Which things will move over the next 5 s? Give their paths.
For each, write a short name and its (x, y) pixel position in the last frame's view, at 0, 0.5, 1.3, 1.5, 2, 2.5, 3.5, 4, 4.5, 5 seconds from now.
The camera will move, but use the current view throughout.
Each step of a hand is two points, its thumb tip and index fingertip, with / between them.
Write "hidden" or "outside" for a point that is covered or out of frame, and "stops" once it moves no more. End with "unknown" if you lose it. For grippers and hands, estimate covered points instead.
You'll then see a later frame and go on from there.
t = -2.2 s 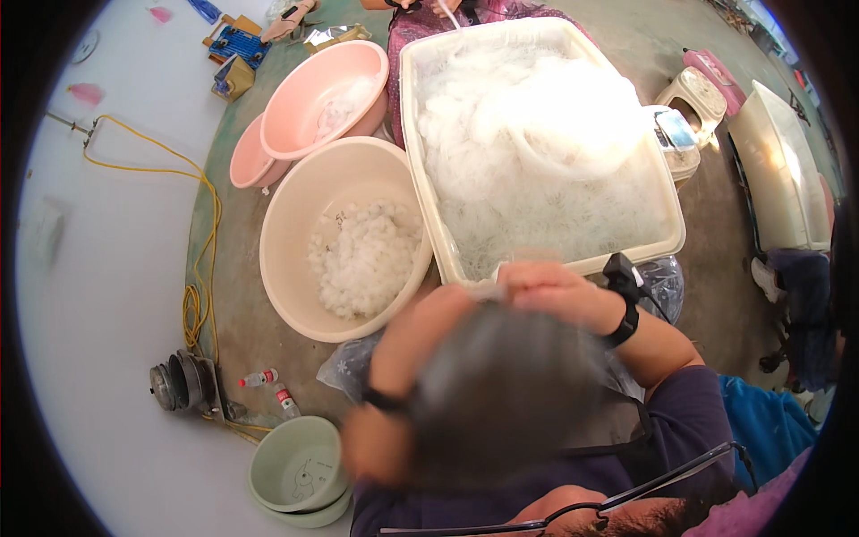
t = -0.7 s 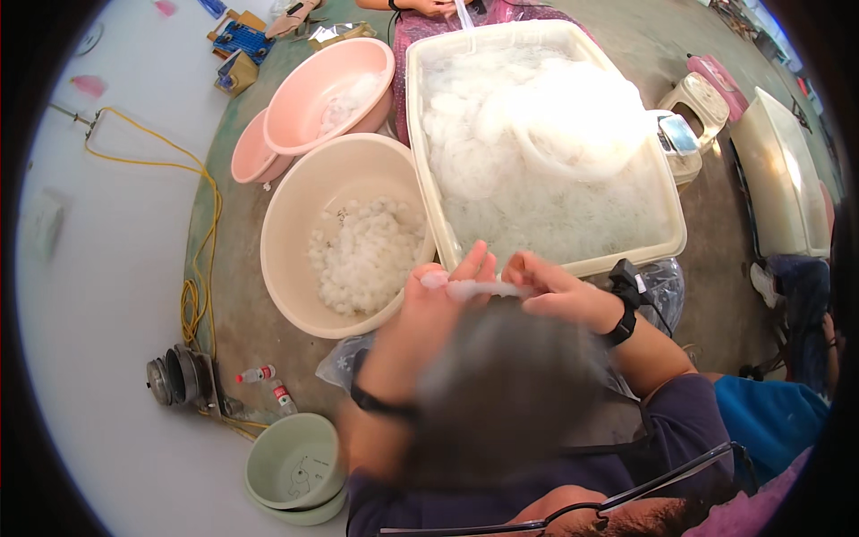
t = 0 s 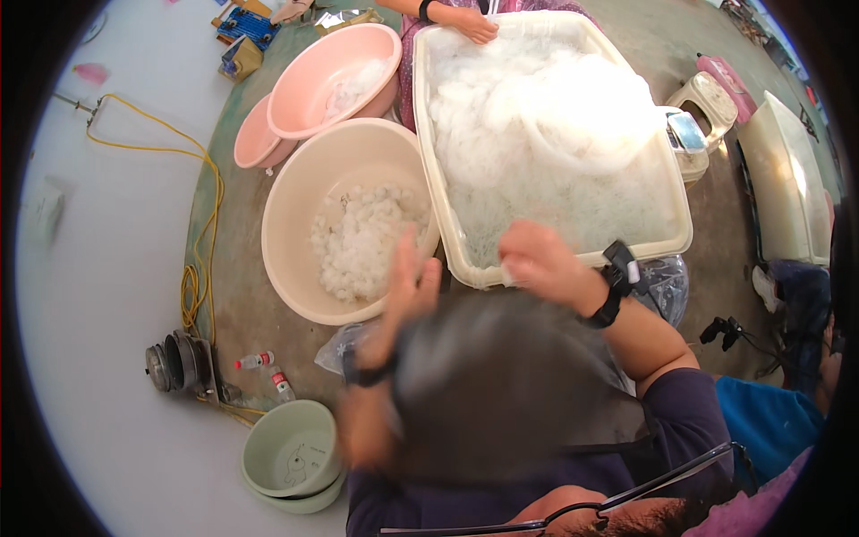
white translucent casing strand: hidden (464, 275) (462, 285) (467, 289) (457, 274) (309, 289) (470, 267) (460, 275) (493, 279) (477, 275)
left hand: (433, 266)/(426, 239) (469, 298)/(468, 294) (468, 312)/(473, 306) (484, 316)/(489, 313) (452, 279)/(453, 264) (148, 344)/(130, 283) (462, 261)/(472, 261) (477, 285)/(491, 266) (482, 290)/(481, 287) (457, 274)/(459, 265)
right hand: (503, 266)/(512, 264) (486, 339)/(473, 310) (499, 345)/(490, 340) (499, 346)/(488, 340) (503, 298)/(504, 298) (505, 230)/(485, 225) (525, 303)/(527, 318) (498, 303)/(492, 300) (521, 295)/(510, 309) (533, 274)/(528, 281)

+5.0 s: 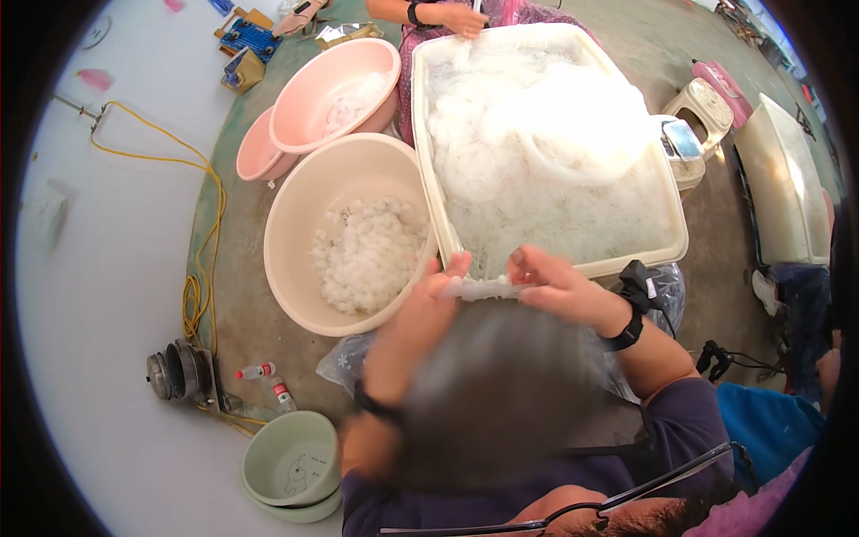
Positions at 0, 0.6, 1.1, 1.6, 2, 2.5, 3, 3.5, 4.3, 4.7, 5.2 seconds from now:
white translucent casing strand: hidden hidden (457, 288) (456, 313) (340, 320) (439, 209) (480, 277) (465, 271) (489, 286) (495, 284) (474, 279)
left hand: (453, 286)/(455, 278) (425, 281)/(417, 258) (445, 304)/(458, 316) (394, 334)/(401, 354) (111, 441)/(126, 456) (265, 334)/(281, 362) (448, 266)/(452, 307) (458, 262)/(476, 260) (481, 294)/(481, 290) (486, 300)/(488, 291) (447, 274)/(451, 265)
right hand: (527, 286)/(523, 293) (492, 273)/(497, 277) (490, 346)/(475, 319) (490, 338)/(492, 331) (523, 254)/(533, 252) outside (507, 291)/(515, 292) (498, 300)/(497, 295) (499, 301)/(502, 306) (518, 295)/(512, 312) (523, 283)/(523, 292)

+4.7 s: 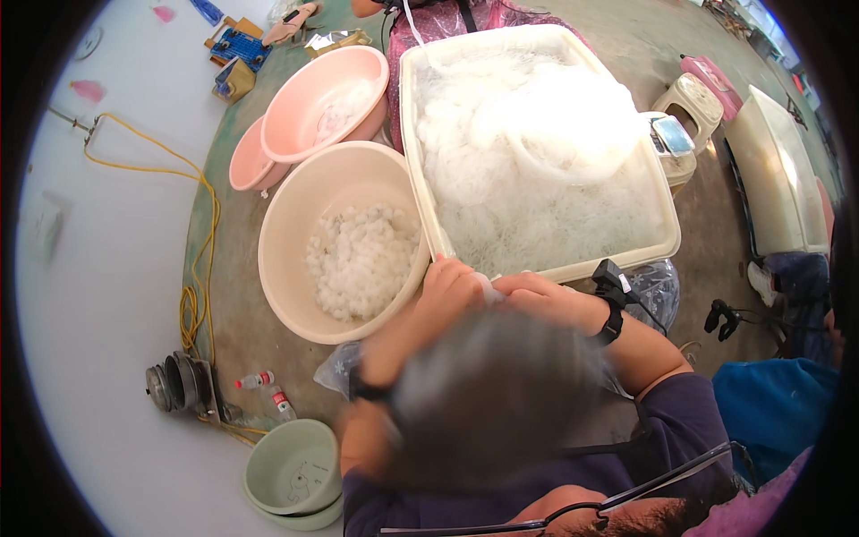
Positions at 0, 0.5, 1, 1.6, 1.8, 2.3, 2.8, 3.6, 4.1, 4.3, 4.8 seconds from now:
white translucent casing strand: (487, 287) (466, 283) (381, 270) hidden hidden hidden hidden hidden hidden hidden hidden
white translucent casing strand: hidden hidden hidden (495, 290) (496, 298) (498, 296) (491, 303) (497, 294) (594, 197) (613, 166) (509, 278)
left hand: (479, 303)/(480, 294) (439, 279)/(442, 269) (384, 275)/(377, 263) (479, 322)/(483, 307) (502, 315)/(510, 304) (432, 295)/(516, 281) (468, 302)/(496, 289) (469, 293)/(500, 290) (449, 225)/(474, 199) (495, 284)/(509, 278) (482, 290)/(508, 258)
right hand: (510, 298)/(505, 315) (515, 285)/(516, 294) (463, 250)/(465, 255) (520, 334)/(514, 302) (520, 354)/(515, 332) (517, 326)/(515, 316) (513, 342)/(502, 331) (517, 308)/(514, 308) (700, 17)/(689, 24) outside (518, 270)/(513, 268)

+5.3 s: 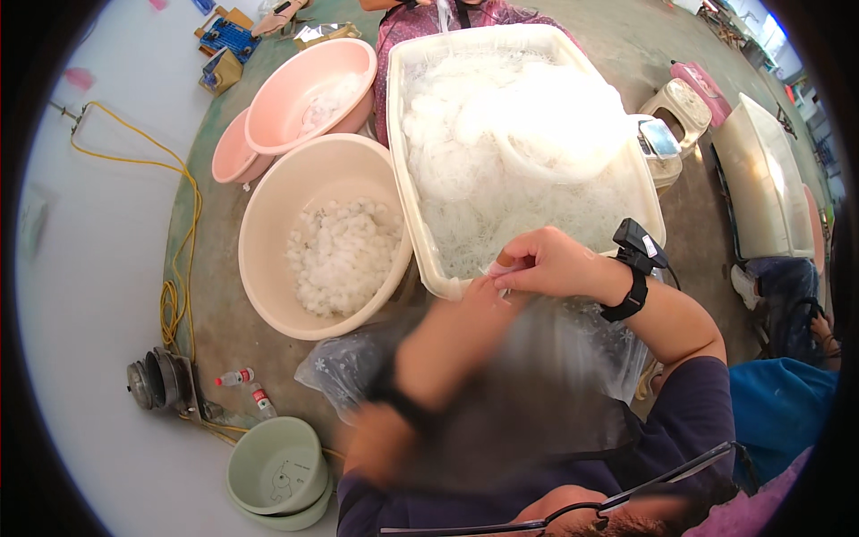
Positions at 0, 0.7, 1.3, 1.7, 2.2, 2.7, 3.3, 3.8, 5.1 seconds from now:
white translucent casing strand: (499, 273) (556, 209) (529, 221) (491, 273) (458, 273) (468, 279) (462, 284) (380, 258) hidden
left hand: (506, 323)/(512, 280) (438, 234)/(452, 205) (408, 291)/(417, 271) (497, 299)/(506, 274) (459, 272)/(467, 260) (469, 299)/(470, 290) (445, 272)/(455, 272) (386, 258)/(397, 251) (494, 328)/(489, 349)
right hand: (502, 283)/(504, 272) (623, 61)/(619, 75) (513, 244)/(516, 227) (486, 243)/(481, 254) (477, 295)/(481, 272) (481, 300)/(494, 298) (487, 302)/(480, 288) (485, 230)/(481, 242) (541, 325)/(517, 305)

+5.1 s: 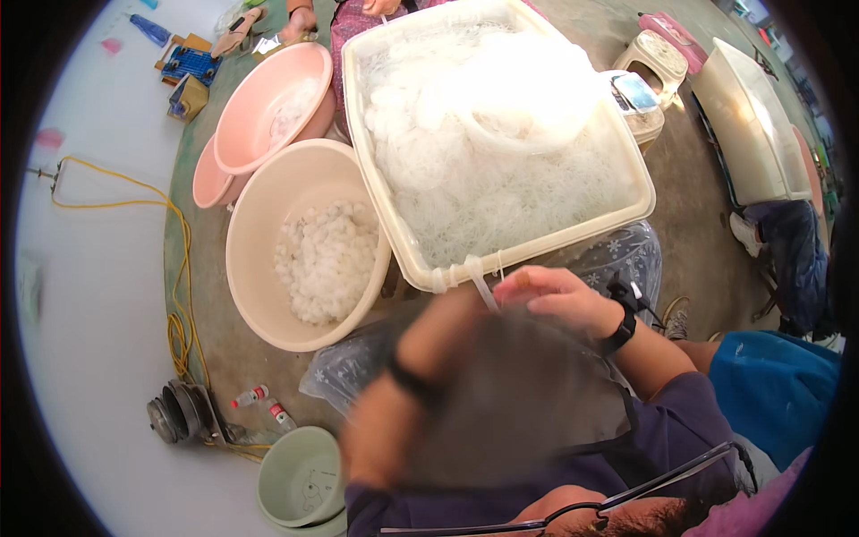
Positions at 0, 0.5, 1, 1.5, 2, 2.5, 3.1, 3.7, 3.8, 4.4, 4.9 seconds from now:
white translucent casing strand: (479, 282) (445, 259) (453, 281) (463, 283) (296, 333) (368, 237) (428, 272) (430, 280) stops
left hand: (487, 313)/(485, 336) (400, 254)/(429, 281) (466, 291)/(478, 315) (459, 322)/(447, 352) (123, 489)/(143, 502) (183, 395)/(214, 430) (381, 264)/(392, 306) (404, 277)/(416, 311) (402, 278)/(413, 311) (409, 270)/(421, 303) (403, 286)/(412, 320)
right hand: (530, 307)/(502, 290) (489, 280)/(488, 279) (522, 328)/(520, 338) (506, 285)/(499, 252) (477, 225)/(479, 225) unknown

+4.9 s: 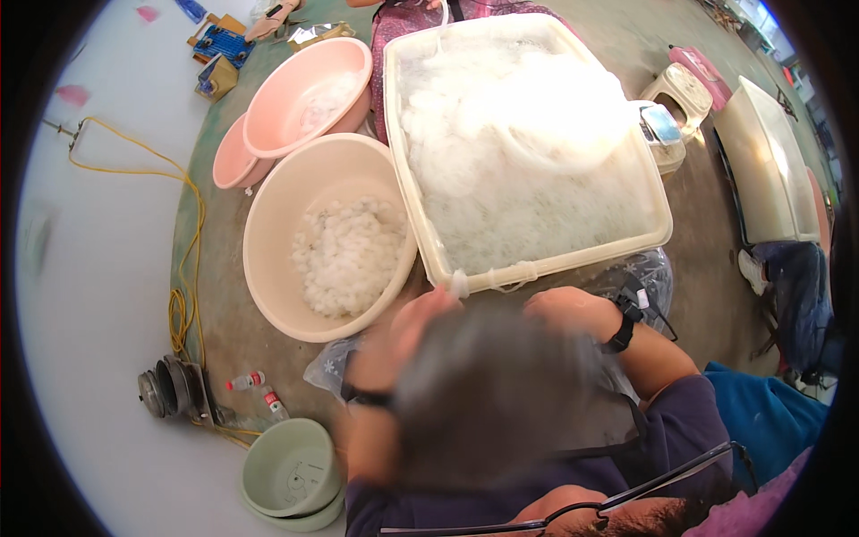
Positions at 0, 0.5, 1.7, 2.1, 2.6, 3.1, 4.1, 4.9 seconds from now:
white translucent casing strand: (458, 285) (455, 286) hidden (492, 276) (469, 292) (452, 291) (478, 285) (479, 280)
left hand: (430, 286)/(435, 320) (457, 300)/(462, 328) (431, 295)/(443, 295) (455, 303)/(472, 289) (462, 312)/(466, 307) (432, 295)/(436, 287) (497, 302)/(508, 282) (481, 303)/(484, 298)
right hand: (525, 329)/(528, 318) (520, 356)/(517, 340) (478, 332)/(481, 330) (470, 324)/(460, 314) (490, 317)/(489, 327) (511, 294)/(503, 297) (565, 257)/(539, 285) (493, 305)/(502, 304)

